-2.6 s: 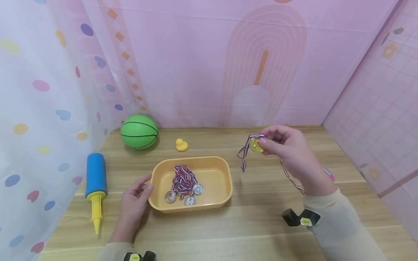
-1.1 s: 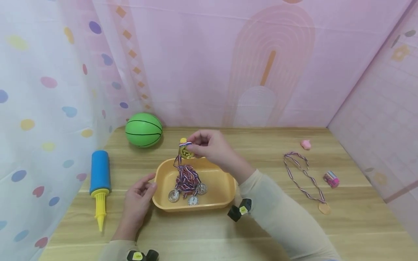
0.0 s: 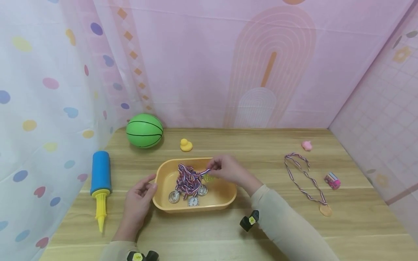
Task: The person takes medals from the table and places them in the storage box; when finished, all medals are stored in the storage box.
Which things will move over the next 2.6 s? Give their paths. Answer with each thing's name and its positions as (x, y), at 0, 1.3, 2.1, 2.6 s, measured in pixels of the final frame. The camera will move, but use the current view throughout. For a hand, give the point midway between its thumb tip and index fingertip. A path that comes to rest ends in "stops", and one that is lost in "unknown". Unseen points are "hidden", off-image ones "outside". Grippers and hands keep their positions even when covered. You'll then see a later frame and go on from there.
gold medal with striped ribbon: (208, 178) (208, 195) stops
right hand: (198, 172) (197, 188) (198, 191) (196, 182)

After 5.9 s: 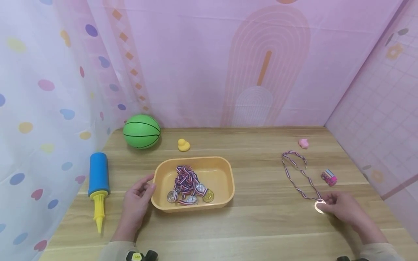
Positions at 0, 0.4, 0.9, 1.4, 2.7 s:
bronze medal with striped ribbon: (320, 207) (319, 203) (311, 182) (300, 161) (211, 99)
right hand: (308, 202) (305, 196) (299, 174) (287, 154) (200, 91)

